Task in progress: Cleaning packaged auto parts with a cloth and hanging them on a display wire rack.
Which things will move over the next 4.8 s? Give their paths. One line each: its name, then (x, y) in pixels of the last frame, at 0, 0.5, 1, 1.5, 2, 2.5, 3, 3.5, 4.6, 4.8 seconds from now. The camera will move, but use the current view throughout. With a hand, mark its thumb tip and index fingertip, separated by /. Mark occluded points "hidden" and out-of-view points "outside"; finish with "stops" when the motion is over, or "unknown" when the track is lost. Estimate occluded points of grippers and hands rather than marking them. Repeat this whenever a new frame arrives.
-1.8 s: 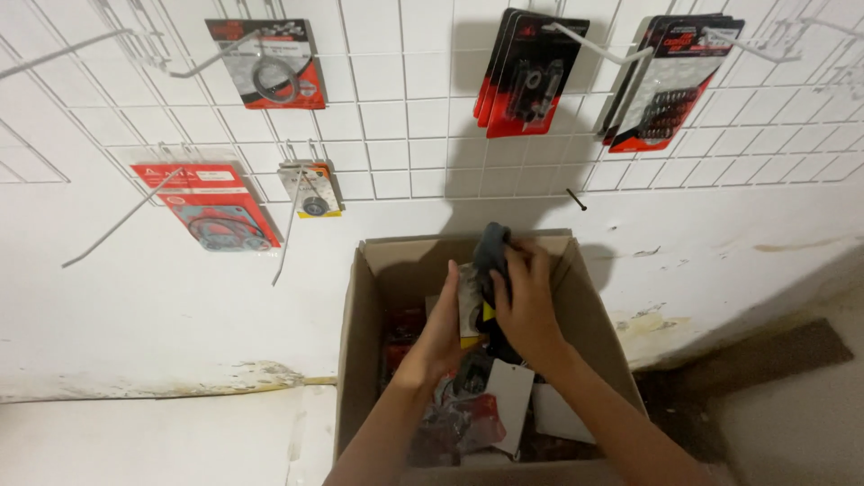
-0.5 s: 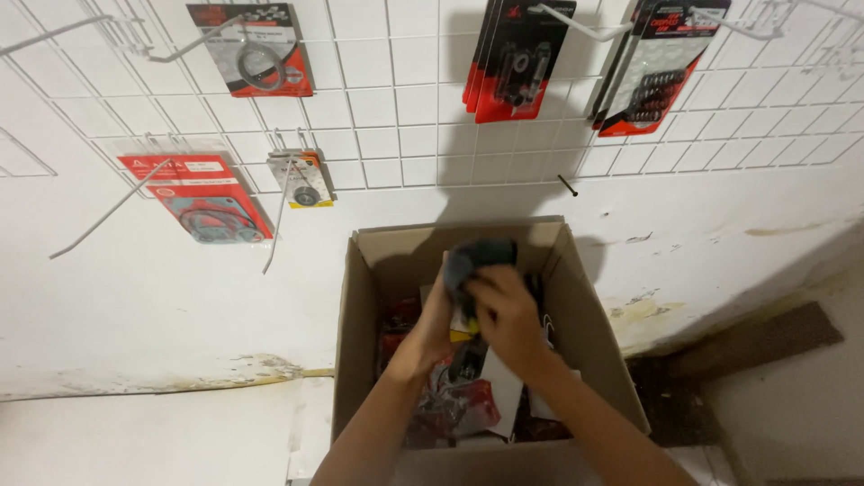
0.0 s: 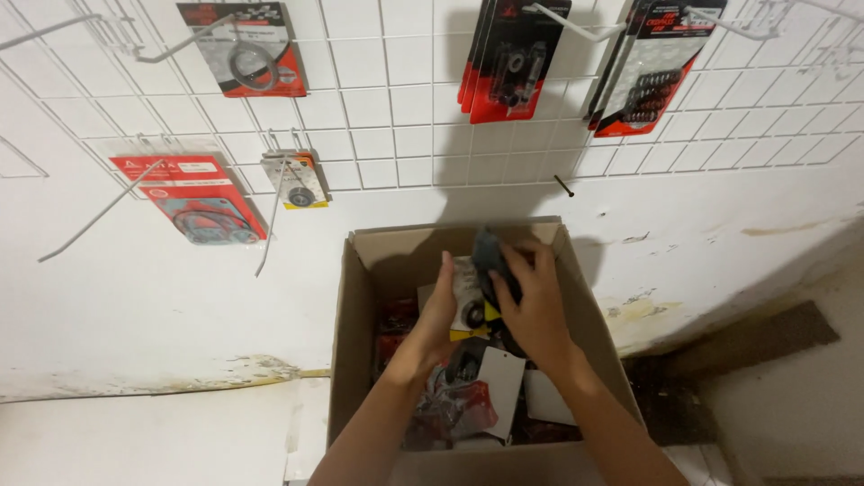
small white and yellow carded oil seal pack: (468, 297) (450, 281) (449, 280) (455, 285) (469, 304) (460, 300) (454, 299) (468, 296) (456, 298) (467, 305)
dark grey cloth with yellow patch: (495, 270) (481, 283) (478, 320) (471, 288) (477, 275) (468, 280) (460, 287) (481, 261) (474, 274) (492, 263)
left hand: (442, 257)/(481, 264) (410, 250)/(467, 257) (403, 253)/(462, 246) (431, 258)/(475, 247) (443, 252)/(474, 260) (438, 237)/(474, 250) (431, 256)/(452, 261) (448, 250)/(475, 256) (440, 234)/(451, 259) (468, 242)/(478, 268)
right hand: (497, 271)/(499, 244) (495, 305)/(484, 275) (493, 335)/(477, 309) (472, 333)/(451, 288) (489, 279)/(490, 248) (483, 284)/(462, 273) (476, 299)/(453, 283) (494, 264)/(472, 256) (475, 295)/(459, 288) (491, 271)/(472, 267)

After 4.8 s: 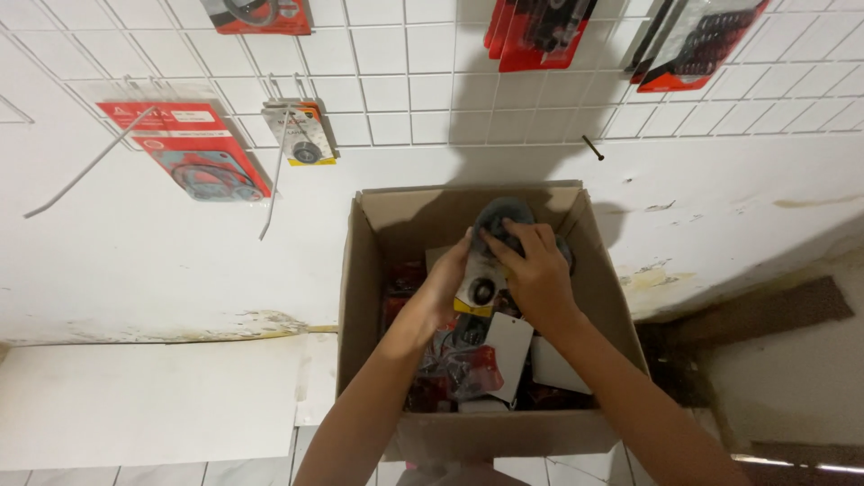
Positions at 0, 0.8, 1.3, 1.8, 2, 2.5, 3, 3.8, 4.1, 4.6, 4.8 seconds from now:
small white and yellow carded oil seal pack: (479, 277) (474, 273) (473, 271) (464, 260) (469, 269) (442, 234) (450, 243) (456, 243) (463, 251) (451, 242) (459, 249)
dark grey cloth with yellow patch: (508, 232) (496, 242) (492, 240) (493, 248) (499, 244) (484, 278) (482, 293) (477, 273) (488, 262) (502, 252) (468, 266)
left hand: (484, 209)/(491, 237) (459, 204)/(467, 232) (455, 195)/(467, 226) (449, 194)/(448, 222) (444, 222)/(481, 234) (389, 208)/(426, 205) (402, 224)/(455, 216) (419, 213)/(452, 203) (440, 217)/(465, 206) (403, 214)/(436, 199) (427, 225)/(467, 224)
right hand: (506, 241)/(486, 236) (501, 260)/(480, 256) (507, 254)/(481, 244) (510, 262)/(480, 241) (507, 249)/(484, 237) (494, 289)/(470, 277) (488, 315)/(462, 294) (478, 292)/(454, 266) (492, 276)/(470, 258) (515, 257)/(489, 241) (476, 276)/(454, 265)

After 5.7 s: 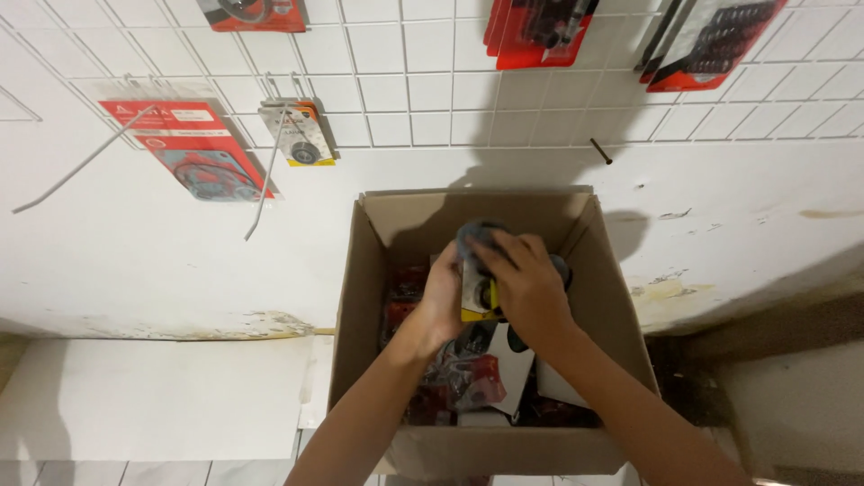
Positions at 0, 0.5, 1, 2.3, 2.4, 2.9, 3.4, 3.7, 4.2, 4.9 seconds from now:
small white and yellow carded oil seal pack: (475, 283) (480, 282) (468, 253) (477, 278) (475, 282) (488, 303) (487, 279) (486, 295) (484, 310) (499, 304)
dark grey cloth with yellow patch: (487, 251) (497, 249) (499, 260) (488, 286) (484, 289) (502, 286) (528, 349) (498, 319) (510, 290) (522, 285)
left hand: (454, 230)/(488, 242) (465, 228)/(498, 242) (436, 203)/(481, 214) (445, 243)/(470, 255) (445, 237)/(478, 250) (460, 265)/(494, 258) (460, 254)/(431, 247) (459, 273)/(498, 246) (460, 270)/(500, 278) (487, 258)/(517, 270)
right hand: (498, 258)/(473, 242) (504, 260)/(482, 242) (512, 270)/(487, 248) (479, 318)/(475, 287) (477, 318)/(469, 286) (495, 275)/(493, 244) (509, 308)/(513, 278) (503, 334)/(491, 292) (499, 289)/(502, 264) (520, 261)/(522, 233)

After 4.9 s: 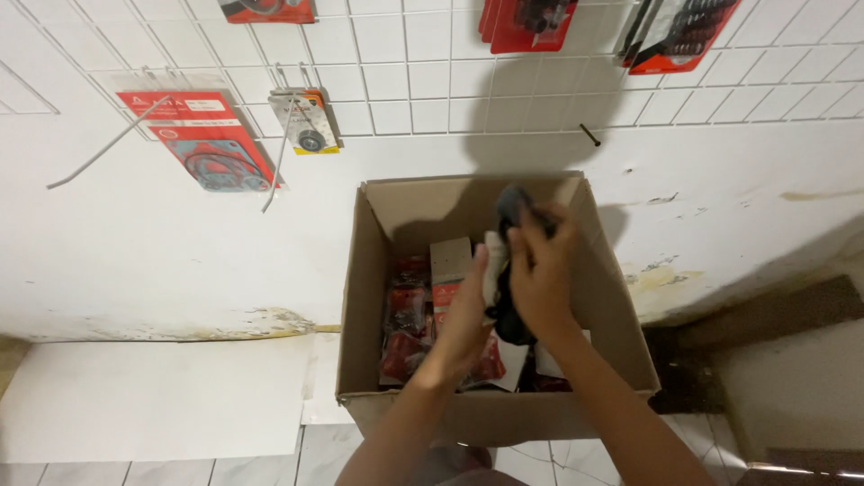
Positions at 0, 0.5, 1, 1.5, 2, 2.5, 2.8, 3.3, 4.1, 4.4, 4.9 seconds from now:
small white and yellow carded oil seal pack: (493, 273) (491, 289) (483, 269) (475, 280) (484, 291) (471, 285) (474, 287) (488, 291) (488, 291) (480, 279) (491, 269)
dark grey cloth with yellow patch: (514, 257) (511, 262) (483, 286) (481, 282) (499, 258) (486, 262) (489, 263) (509, 260) (506, 251) (485, 273) (514, 265)
left hand: (481, 226)/(510, 244) (484, 254)/(513, 250) (471, 227)/(488, 254) (448, 245)/(486, 259) (464, 268)/(503, 268) (452, 260)/(487, 262) (455, 252)/(488, 258) (468, 250)/(505, 267) (471, 252)/(501, 268) (457, 241)/(488, 258) (504, 218)/(504, 232)
right hand: (512, 234)/(514, 208) (517, 269)/(507, 250) (478, 310)/(472, 280) (484, 303)/(468, 288) (501, 268)/(498, 245) (483, 276)/(478, 252) (488, 269)/(484, 249) (508, 264)/(497, 238) (512, 262)/(494, 250) (497, 291)/(478, 269) (511, 249)/(514, 232)

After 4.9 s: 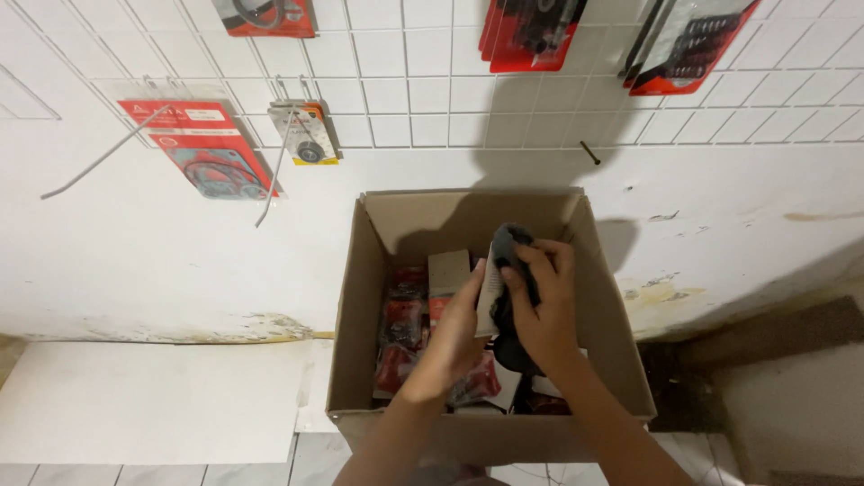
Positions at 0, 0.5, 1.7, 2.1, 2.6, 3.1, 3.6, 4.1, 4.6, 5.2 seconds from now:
small white and yellow carded oil seal pack: (487, 290) (485, 282) (478, 288) (469, 301) (475, 303) (480, 314) (479, 311) (485, 308) (462, 293) (454, 283)
dark grey cloth with yellow patch: (510, 286) (489, 289) (523, 359) (493, 360) (478, 330) (489, 305) (492, 284) (511, 272) (505, 297) (492, 328)
left hand: (500, 241)/(501, 251) (479, 231)/(483, 262) (450, 261)/(461, 267) (451, 272)/(454, 245) (448, 278)/(478, 246) (455, 276)/(486, 252) (467, 260)/(490, 248) (447, 271)/(498, 267) (421, 253)/(466, 228) (407, 261)/(441, 226)
right hand: (508, 271)/(511, 254) (491, 304)/(485, 288) (524, 310)/(527, 288) (488, 368)/(478, 335) (469, 368)/(467, 320) (493, 317)/(485, 303) (495, 296)/(489, 279) (518, 286)/(502, 261) (499, 329)/(486, 294) (489, 366)/(473, 329)

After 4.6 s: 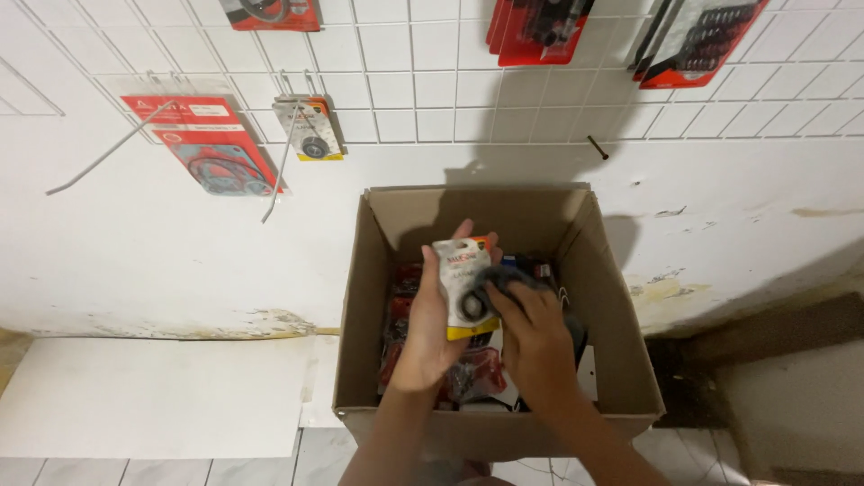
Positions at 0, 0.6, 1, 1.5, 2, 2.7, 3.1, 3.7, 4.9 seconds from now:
small white and yellow carded oil seal pack: (466, 286) (457, 277) (465, 285) (473, 306) (462, 284) (467, 292) (470, 295) (448, 272) (476, 288)
dark grey cloth with yellow patch: (509, 290) (496, 322) (480, 298) (478, 294) (472, 295) (484, 284) (479, 276) (494, 299) (508, 348)
left hand: (424, 246)/(469, 220) (410, 254)/(444, 219) (434, 259)/(470, 227) (437, 267)/(474, 246) (419, 235)/(473, 235) (434, 243)/(472, 222) (437, 241)/(481, 222) (410, 246)/(440, 212) (437, 268)/(467, 264)
right hand: (503, 323)/(490, 287) (493, 359)/(477, 322) (488, 323)/(471, 286) (492, 287)/(475, 263) (471, 308)/(453, 304) (501, 297)/(470, 285) (493, 278)/(467, 272) (505, 329)/(492, 301) (483, 330)/(498, 287)

